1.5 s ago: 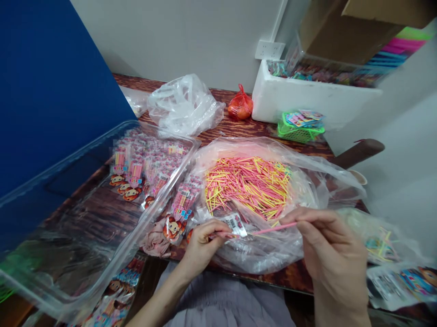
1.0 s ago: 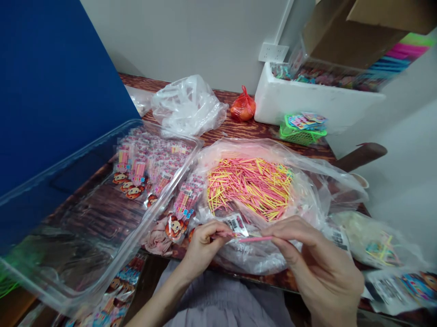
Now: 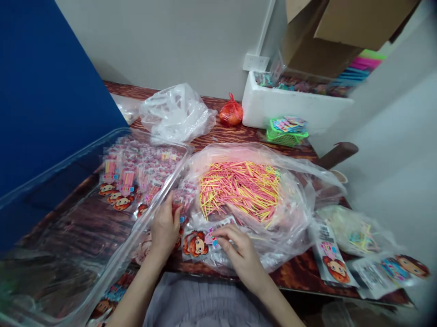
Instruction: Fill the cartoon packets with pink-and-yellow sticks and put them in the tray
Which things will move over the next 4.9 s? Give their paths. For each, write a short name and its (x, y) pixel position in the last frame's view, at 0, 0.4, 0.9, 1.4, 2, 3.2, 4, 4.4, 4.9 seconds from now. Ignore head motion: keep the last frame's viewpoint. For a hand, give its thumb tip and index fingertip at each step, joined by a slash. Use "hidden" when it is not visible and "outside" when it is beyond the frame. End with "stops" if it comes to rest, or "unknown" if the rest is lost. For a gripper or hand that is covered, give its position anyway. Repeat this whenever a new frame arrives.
cartoon packet: (208, 238) (208, 238) (208, 238) (208, 238) (208, 238) (225, 240) (221, 235) (219, 232) (216, 232)
bunch of pink and yellow sticks: hidden hidden hidden hidden (254, 211) (253, 238) (252, 238) (257, 213) (269, 197)
left hand: (180, 208)/(174, 195) (191, 220)/(188, 202) (195, 219)/(198, 208) (198, 222)/(203, 211) (227, 231)/(230, 214) (222, 229)/(222, 225) (215, 224)/(219, 223) (213, 223)/(219, 220) (215, 219)/(220, 219)
right hand: (221, 237)/(213, 239) (260, 199)/(255, 201) (252, 195)/(250, 194) (257, 185)/(255, 189) (251, 211)/(249, 217) (248, 237)/(243, 240) (247, 236)/(242, 238) (255, 215)/(253, 221) (265, 194)/(264, 200)

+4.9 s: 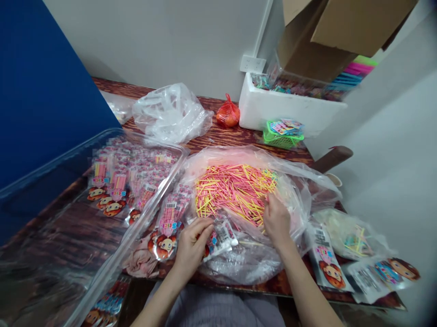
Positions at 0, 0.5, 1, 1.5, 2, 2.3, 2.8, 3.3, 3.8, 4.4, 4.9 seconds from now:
cartoon packet: (212, 241) (213, 242) (208, 240) (172, 223) (170, 221) (167, 220) (167, 232) stops
bunch of pink and yellow sticks: (266, 202) (238, 202) (211, 232) hidden hidden hidden hidden hidden hidden hidden hidden
cartoon packet: hidden hidden hidden (206, 244) (206, 244) (206, 244) (206, 244) (206, 244) (205, 245) (215, 244) (214, 240)
bunch of pink and yellow sticks: hidden hidden hidden hidden hidden hidden hidden (269, 198) (245, 239) (252, 241) (249, 242)
left hand: (211, 226)/(216, 225) (217, 227)/(221, 228) (211, 228)/(215, 225) (173, 219)/(167, 201) (178, 221)/(170, 201) (177, 224)/(175, 208) (195, 230)/(197, 214) (219, 231)/(223, 215) (241, 247)/(247, 224) (215, 230)/(219, 230) (213, 228)/(216, 231)
right hand: (263, 199)/(261, 205) (240, 193)/(230, 199) (221, 220)/(217, 221) (250, 203)/(246, 205) (245, 198)/(243, 197) (248, 193)/(247, 195) (253, 189)/(251, 193) (262, 202)/(258, 205) (243, 242)/(234, 236) (247, 240)/(238, 240) (245, 240)/(236, 240)

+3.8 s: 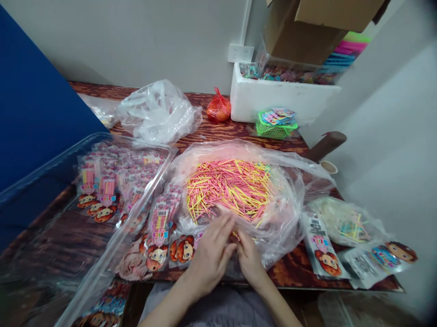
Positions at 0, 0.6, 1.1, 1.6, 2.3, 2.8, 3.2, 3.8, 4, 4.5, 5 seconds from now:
cartoon packet: (195, 245) (207, 242) (206, 239) (203, 239) (202, 239) (203, 239) (202, 242) (205, 253) (203, 252) (187, 256) (161, 225)
bunch of pink and yellow sticks: (236, 235) (243, 237) (241, 238) (239, 241) (261, 213) (262, 201) (263, 193) (222, 206) (219, 215) (190, 245) hidden
left hand: (231, 244)/(236, 221) (207, 228)/(211, 228) (205, 227)/(208, 229) (201, 223)/(202, 227) (197, 225)/(198, 234) (197, 226)/(198, 236) (199, 229)/(204, 234) (206, 233)/(209, 244) (205, 233)/(210, 237) (187, 239)/(193, 235) (163, 228)/(155, 214)
right hand: (234, 238)/(226, 233) (238, 236)/(230, 237) (236, 237)/(227, 237) (234, 240)/(224, 240) (254, 215)/(250, 217) (257, 207)/(250, 205) (260, 196)/(258, 199) (223, 199)/(219, 201) (216, 209)/(210, 211) (197, 230)/(191, 231) (175, 194)/(174, 192)

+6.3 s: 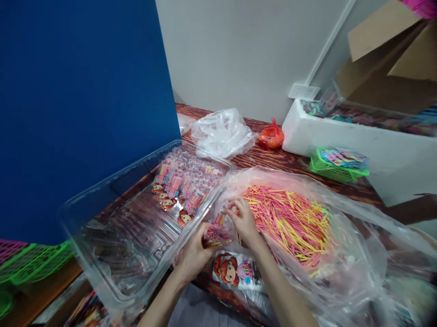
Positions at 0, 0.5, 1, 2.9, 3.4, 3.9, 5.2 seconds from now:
stack of filled cartoon packets: (218, 231) (225, 231) (235, 238) (161, 180) (163, 181) stops
left hand: (220, 243)/(218, 231) (235, 242)/(216, 211) (247, 250)/(227, 213) (166, 177)/(158, 180) unknown

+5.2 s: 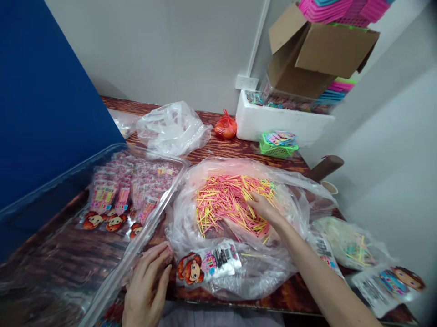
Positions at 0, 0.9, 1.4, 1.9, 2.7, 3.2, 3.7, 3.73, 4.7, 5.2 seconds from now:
cartoon packet: (208, 264) (208, 264) (208, 264) (208, 264) (214, 265) (218, 266) (214, 263) (215, 261) (211, 256) (208, 256)
bunch of pink and yellow sticks: hidden (229, 217) (252, 200) (266, 214) (230, 251) (232, 255) (239, 257) (239, 255) (244, 254) (239, 253)
left hand: (168, 270)/(174, 252) (212, 231)/(211, 213) (240, 229)/(239, 219) (246, 235)/(246, 246) (210, 253)/(215, 250) (219, 259)/(220, 249) (212, 249)/(214, 249) (211, 249)/(215, 248) (203, 239)/(205, 240) (201, 239)/(203, 239)
right hand: (248, 201)/(249, 204) (229, 223)/(231, 229) (244, 208)/(243, 208) (262, 211)/(262, 212) (224, 250)/(219, 254) (226, 251)/(219, 254) (232, 253)/(223, 256) (232, 253)/(223, 255) (233, 249)/(225, 253) (230, 249)/(222, 254)

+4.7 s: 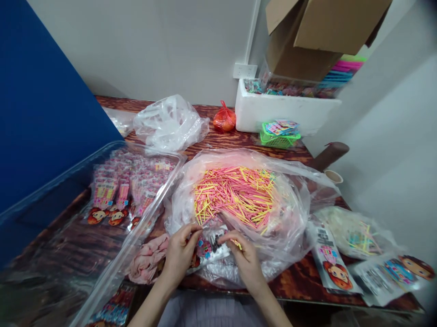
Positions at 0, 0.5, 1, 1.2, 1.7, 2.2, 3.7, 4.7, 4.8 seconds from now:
cartoon packet: (206, 247) (202, 245) (203, 245) (204, 245) (204, 249) (204, 248) (201, 253) (193, 251) (187, 245)
bunch of pink and yellow sticks: (238, 244) (234, 243) (234, 243) (234, 244) (234, 245) (243, 230) (230, 202) (201, 235) (197, 226)
left hand: (200, 231)/(202, 232) (197, 231)/(200, 230) (195, 232)/(198, 231) (196, 233)/(198, 232) (197, 235)/(199, 234) (197, 236)/(199, 234) (209, 239)/(210, 239) (202, 233)/(203, 222) (194, 223)/(195, 216)
right hand: (228, 240)/(220, 244) (225, 240)/(218, 245) (225, 241)/(218, 246) (225, 242)/(218, 247) (224, 241)/(217, 246) (236, 227)/(231, 231) (229, 196)/(224, 200) (209, 227)/(203, 220) (226, 215)/(220, 210)

